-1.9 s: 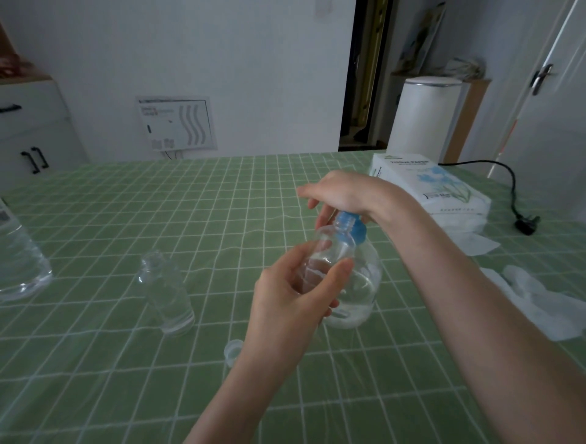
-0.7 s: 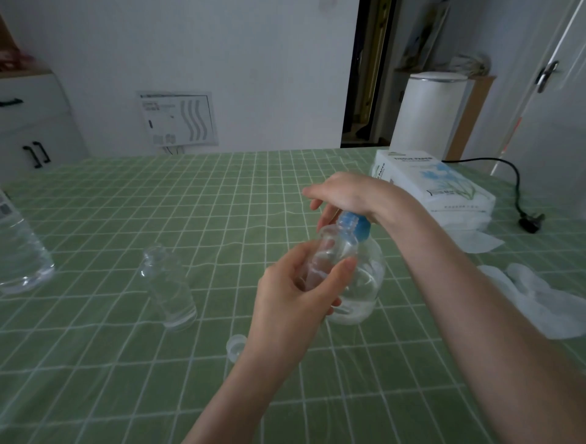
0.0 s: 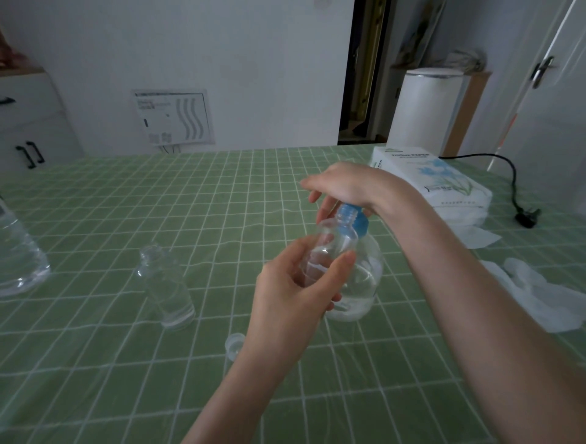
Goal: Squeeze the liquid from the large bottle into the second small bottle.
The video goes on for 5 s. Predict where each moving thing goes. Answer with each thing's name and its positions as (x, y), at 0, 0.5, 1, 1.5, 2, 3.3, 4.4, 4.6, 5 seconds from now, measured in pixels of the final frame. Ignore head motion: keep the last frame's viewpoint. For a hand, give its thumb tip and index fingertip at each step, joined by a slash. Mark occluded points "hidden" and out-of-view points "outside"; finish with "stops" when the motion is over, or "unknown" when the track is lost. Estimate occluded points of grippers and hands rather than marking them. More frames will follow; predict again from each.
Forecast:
right hand: (301, 183)/(305, 204) (297, 169)/(309, 182) (298, 183)/(307, 207) (296, 177)/(307, 200) (299, 184)/(306, 206) (300, 179)/(312, 187) (302, 185)/(307, 205) (302, 192)/(308, 213) (300, 181)/(309, 201)

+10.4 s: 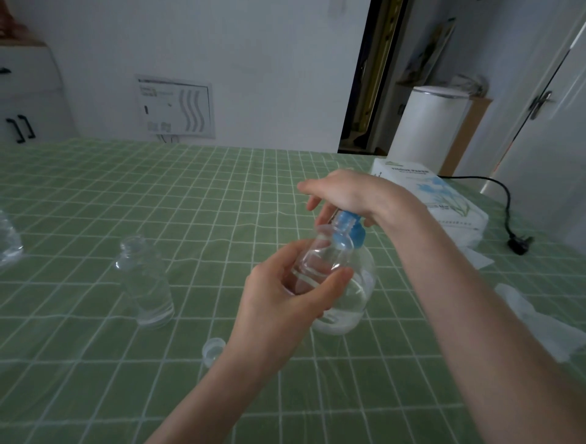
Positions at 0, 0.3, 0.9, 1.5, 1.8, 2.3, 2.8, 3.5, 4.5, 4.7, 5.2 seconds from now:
left hand: (354, 273)/(349, 251) (351, 276)/(345, 258) (352, 275)/(347, 256) (356, 273)/(349, 253) (352, 277)/(346, 259) (354, 273)/(347, 253) (354, 273)/(347, 256) (352, 275)/(347, 259) stops
right hand: (298, 183)/(304, 208) (297, 191)/(304, 215) (299, 187)/(306, 208) (298, 185)/(305, 207) (298, 192)/(304, 216) (298, 181)/(307, 192) (299, 184)/(307, 197) (301, 187)/(305, 209) (294, 178)/(306, 190) (296, 183)/(305, 196) (296, 179)/(308, 190)

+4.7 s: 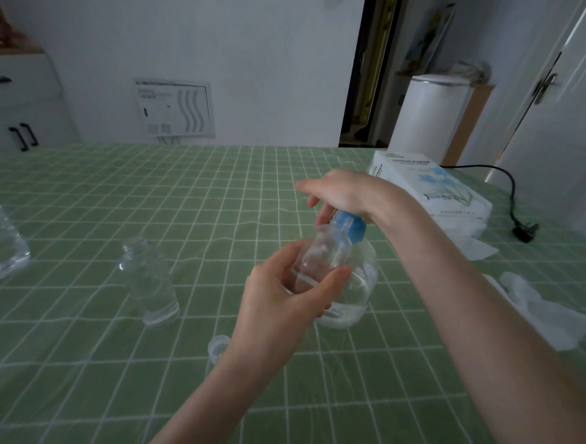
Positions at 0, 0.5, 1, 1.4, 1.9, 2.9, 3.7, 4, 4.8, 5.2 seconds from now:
right hand: (295, 179)/(305, 192) (295, 175)/(308, 185) (294, 181)/(306, 196) (295, 177)/(306, 191) (295, 174)/(308, 187) (294, 177)/(305, 197) (293, 184)/(301, 203) (293, 187)/(299, 208) (293, 187)/(301, 209) (296, 174)/(307, 197)

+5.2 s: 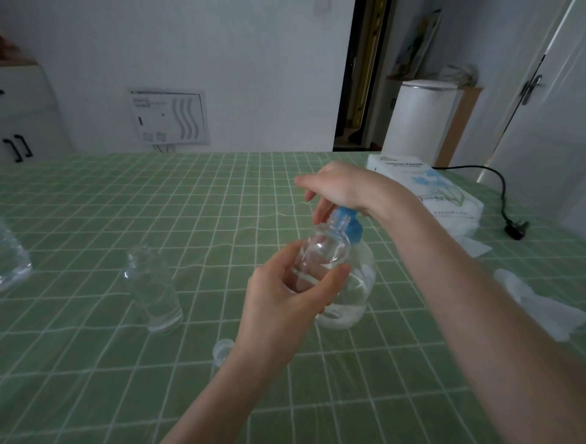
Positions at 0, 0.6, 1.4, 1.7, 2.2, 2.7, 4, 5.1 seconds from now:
right hand: (293, 180)/(304, 202) (293, 189)/(302, 208) (293, 189)/(301, 209) (289, 187)/(299, 207) (298, 194)/(298, 209) (296, 195)/(299, 215) (291, 190)/(300, 208) (291, 193)/(300, 215)

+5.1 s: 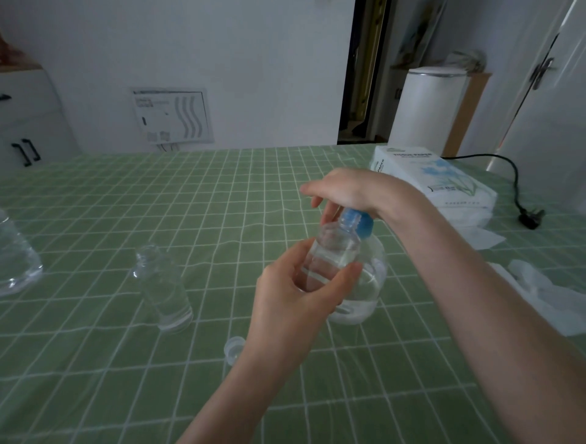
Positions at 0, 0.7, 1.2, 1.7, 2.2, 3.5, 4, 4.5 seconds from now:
right hand: (298, 188)/(307, 209) (298, 187)/(307, 208) (301, 179)/(314, 193) (298, 187)/(307, 208) (299, 181)/(307, 204) (294, 183)/(308, 199) (296, 183)/(306, 205) (298, 179)/(310, 199)

